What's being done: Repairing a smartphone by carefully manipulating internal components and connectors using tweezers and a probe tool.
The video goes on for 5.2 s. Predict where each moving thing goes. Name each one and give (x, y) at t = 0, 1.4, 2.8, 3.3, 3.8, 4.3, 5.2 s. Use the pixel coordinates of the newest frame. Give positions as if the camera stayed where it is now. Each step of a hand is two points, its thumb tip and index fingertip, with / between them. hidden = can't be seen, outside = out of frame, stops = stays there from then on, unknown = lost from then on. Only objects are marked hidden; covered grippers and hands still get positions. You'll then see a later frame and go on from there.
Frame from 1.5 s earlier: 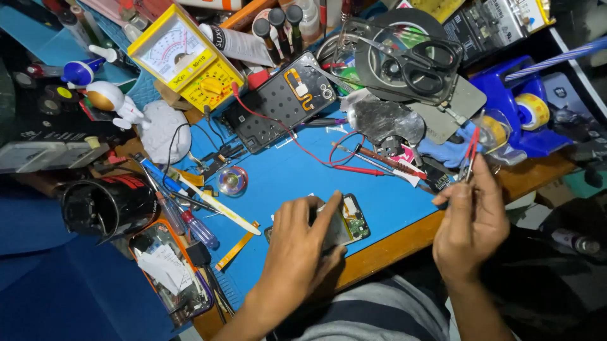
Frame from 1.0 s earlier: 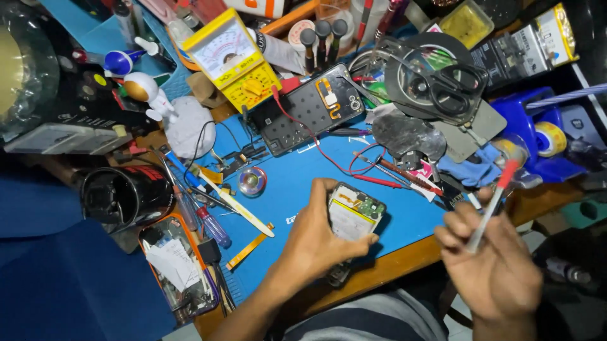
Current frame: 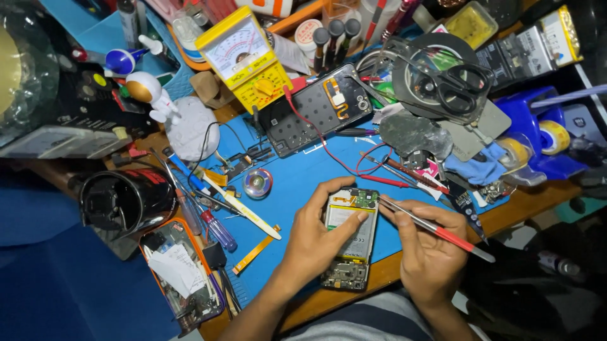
opened smartphone with exposed battery: (349, 239) (349, 244) (348, 239) (350, 243) (348, 243) (336, 231) (327, 225)
red-handled tweezers: (436, 230) (427, 250) (399, 212) (405, 217) (392, 207) (413, 192) (388, 209)
left hand: (365, 214)/(355, 182) (361, 224)/(358, 187) (353, 219)/(353, 173) (358, 228)/(363, 182) (356, 232)/(358, 184) (338, 213)/(329, 168) (317, 188)/(311, 159)
right hand: (400, 217)/(419, 211) (390, 226)/(401, 221) (369, 210)/(391, 221) (376, 218)/(399, 230) (376, 217)/(386, 221) (391, 206)/(411, 187) (412, 190)/(414, 177)

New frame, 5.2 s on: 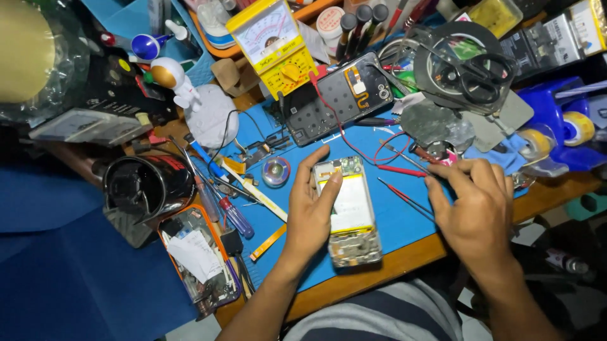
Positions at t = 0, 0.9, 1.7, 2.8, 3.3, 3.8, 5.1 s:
opened smartphone with exposed battery: (347, 212) (379, 180) (372, 224) (361, 226) (366, 225) (368, 223) (404, 233)
left hand: (339, 175)/(331, 148) (359, 207)/(338, 181) (386, 215)/(386, 197) (371, 205)/(370, 202) (373, 209)/(376, 198) (376, 212)/(378, 201) (358, 209)/(372, 201)
right hand: (430, 181)/(433, 167) (435, 223)/(466, 170) (396, 224)/(401, 221) (419, 207)/(421, 204) (388, 213)/(398, 211) (390, 211)/(397, 210) (438, 194)/(434, 176)

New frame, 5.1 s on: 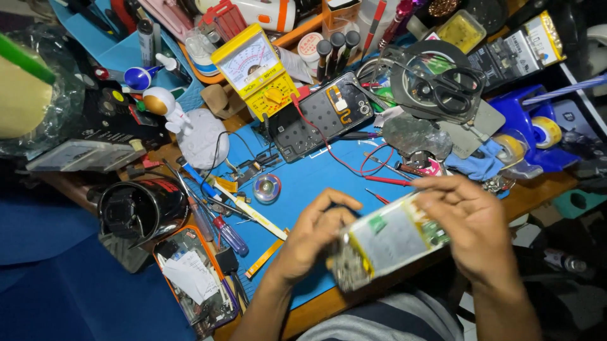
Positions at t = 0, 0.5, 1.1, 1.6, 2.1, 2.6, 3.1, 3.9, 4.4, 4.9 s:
opened smartphone with exposed battery: (391, 241) (346, 237) (347, 236) (352, 235) (351, 236) (351, 238) (351, 240) (350, 239) (350, 239) (352, 243)
thin metal probe tool: (398, 171) (398, 171) (413, 179) (449, 205) (435, 239) (432, 240) (431, 243) (429, 240) (428, 239) (417, 241)
left hand: (344, 220)/(358, 211) (349, 212)/(345, 204) (355, 215)/(347, 189) (374, 258)/(354, 204) (370, 257)/(375, 204) (370, 261)/(375, 205) (369, 260)/(375, 207) (367, 261)/(376, 206) (365, 260)/(374, 206) (368, 263)/(381, 210)
right hand: (421, 201)/(415, 184) (431, 199)/(432, 186) (438, 199)/(430, 183) (481, 220)/(470, 214) (442, 246)/(439, 251) (442, 249)/(438, 249) (441, 250)/(439, 250) (431, 248)/(429, 248) (431, 247)/(426, 250) (406, 251)/(416, 248)

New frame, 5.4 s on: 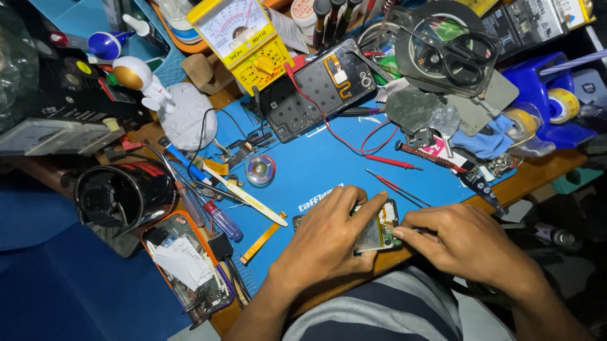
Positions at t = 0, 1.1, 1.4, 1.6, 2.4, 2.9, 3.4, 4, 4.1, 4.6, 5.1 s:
opened smartphone with exposed battery: (353, 230) (352, 209) (342, 206) (336, 207) (334, 206) (334, 214) (335, 216) (336, 216) (336, 216) (337, 235) (337, 236)
thin metal probe tool: (423, 230) (425, 202) (408, 196) (402, 199) (396, 189) (393, 184) stops
left hand: (367, 249)/(384, 197) (377, 222)/(352, 163) (348, 191)/(339, 172) (349, 192)/(329, 191) (344, 192)/(327, 185) (343, 191)/(326, 185) (346, 192)/(329, 186) (347, 192)/(330, 187) (347, 192)/(330, 187) (331, 182)/(335, 190) (333, 182)/(337, 191)
right hand: (398, 233)/(425, 245) (403, 211)/(398, 189) (383, 208)/(379, 192) (375, 209)/(369, 191) (369, 200)/(363, 184) (366, 195)/(357, 182) (366, 197)/(358, 185) (379, 186)/(361, 182) stops

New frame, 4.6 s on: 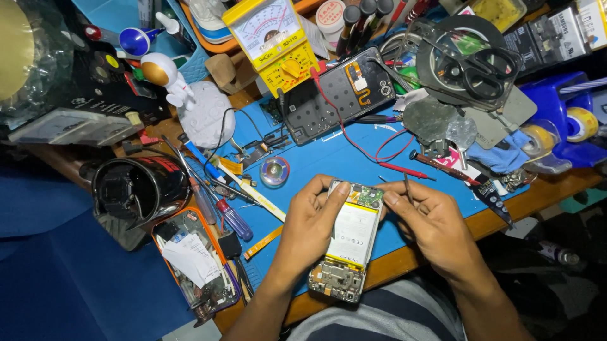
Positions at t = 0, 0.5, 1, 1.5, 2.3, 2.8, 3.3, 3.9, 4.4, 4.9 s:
opened smartphone with exposed battery: (349, 241) (349, 241) (341, 236) (340, 232) (336, 228) (334, 225) (335, 226) (359, 297) (348, 244) (341, 237)
red-handled tweezers: (409, 200) (409, 200) (409, 200) (409, 200) (409, 200) (409, 200) (409, 200) (409, 200) (409, 200) (434, 194)
thin metal probe tool: (409, 192) (410, 192) (400, 206) (392, 218) stops
left hand: (347, 187)/(349, 196) (349, 187)/(351, 196) (325, 183)/(332, 191) (327, 178)/(331, 202) (320, 177)/(328, 194) (312, 173)/(315, 195) (311, 175)/(316, 198) (405, 279)/(372, 276) (355, 194)/(359, 205) (339, 186)/(340, 203)
right hand: (389, 196)/(372, 191) (389, 194)/(372, 191) (378, 218)/(370, 195) (403, 204)/(405, 187) (427, 214)/(430, 198) (483, 186)/(485, 177) (467, 180)/(468, 172) (390, 222)/(385, 218) (434, 182)/(433, 172) (437, 204)/(427, 187)

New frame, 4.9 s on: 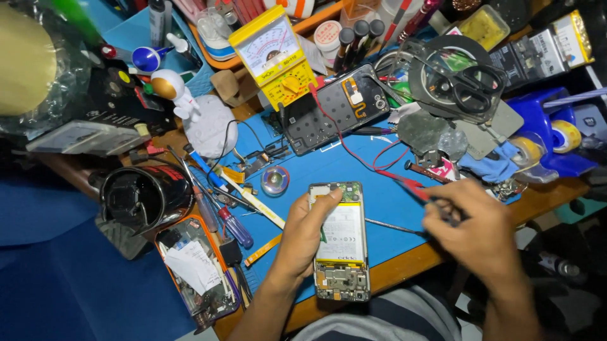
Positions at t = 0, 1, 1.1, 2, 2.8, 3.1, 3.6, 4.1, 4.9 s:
opened smartphone with exposed battery: (340, 242) (348, 243) (348, 242) (347, 241) (349, 247) (350, 247) (349, 252) (352, 250) (358, 254)
red-handled tweezers: (427, 199) (447, 211) (441, 217) (418, 244) (427, 249) (428, 247) (431, 246) (429, 258) (436, 225)
left hand: (338, 193)/(339, 209) (351, 198)/(349, 214) (350, 199)/(351, 213) (352, 199)/(354, 208) (352, 201)/(354, 213) (352, 202)/(348, 218) (336, 192)/(343, 223) (338, 197)/(346, 223) (340, 195)/(352, 209)
right hand: (433, 210)/(422, 194) (419, 212)/(436, 200) (413, 212)/(428, 202) (388, 222)/(404, 218) (398, 231)/(417, 228) (399, 231)/(418, 228) (400, 229)/(418, 226) (400, 237)/(411, 235) (409, 214)/(423, 212)

